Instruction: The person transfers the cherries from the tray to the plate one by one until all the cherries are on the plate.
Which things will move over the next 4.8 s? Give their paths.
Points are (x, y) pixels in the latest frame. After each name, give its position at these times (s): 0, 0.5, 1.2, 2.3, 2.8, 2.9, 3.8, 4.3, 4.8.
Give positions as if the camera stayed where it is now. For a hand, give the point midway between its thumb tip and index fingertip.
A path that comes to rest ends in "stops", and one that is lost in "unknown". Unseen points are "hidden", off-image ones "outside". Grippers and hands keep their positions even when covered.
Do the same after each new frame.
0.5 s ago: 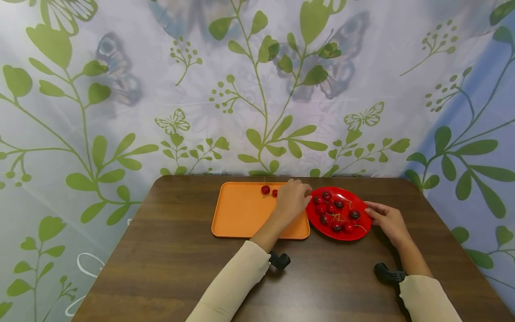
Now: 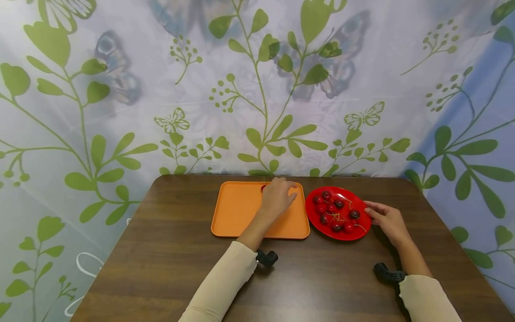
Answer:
large red cherry: (282, 198) (282, 198) (283, 199) (282, 201) (284, 198) (285, 197) (300, 199) (311, 203) (312, 205)
left hand: (300, 192) (291, 195) (286, 200) (286, 203) (289, 200) (290, 200) (307, 201) (315, 205) (318, 206)

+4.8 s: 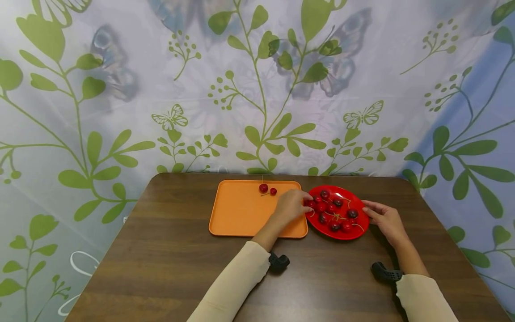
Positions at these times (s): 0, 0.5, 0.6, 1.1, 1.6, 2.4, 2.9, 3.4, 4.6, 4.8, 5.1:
large red cherry: (263, 188) (263, 188) (263, 188) (263, 188) (263, 188) (264, 188) (263, 188) (263, 188) (274, 186) (276, 187) (283, 190)
left hand: (316, 205) (319, 205) (318, 205) (306, 197) (285, 189) (272, 187) (270, 188) (270, 189) (281, 188) (284, 189) (290, 191)

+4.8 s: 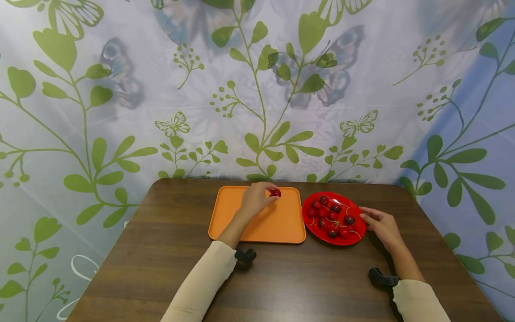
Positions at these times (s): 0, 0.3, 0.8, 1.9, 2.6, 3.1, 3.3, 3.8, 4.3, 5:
large red cherry: (275, 192) (281, 194) (290, 201) (311, 218) (316, 222) stops
left hand: (283, 194) (288, 196) (297, 203) (318, 221) (324, 225) (326, 225) (326, 225) (321, 218) (308, 209) (293, 196)

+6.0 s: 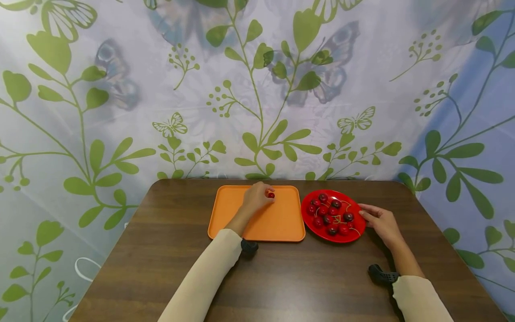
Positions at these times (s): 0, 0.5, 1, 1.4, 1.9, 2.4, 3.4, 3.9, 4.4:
small red cherry: (270, 195) (269, 193) (270, 192) (275, 192) (281, 197) (290, 203) (305, 211) (308, 213) (310, 214)
left hand: (279, 197) (277, 196) (278, 195) (282, 195) (288, 199) (297, 205) (311, 214) (316, 216) (319, 217)

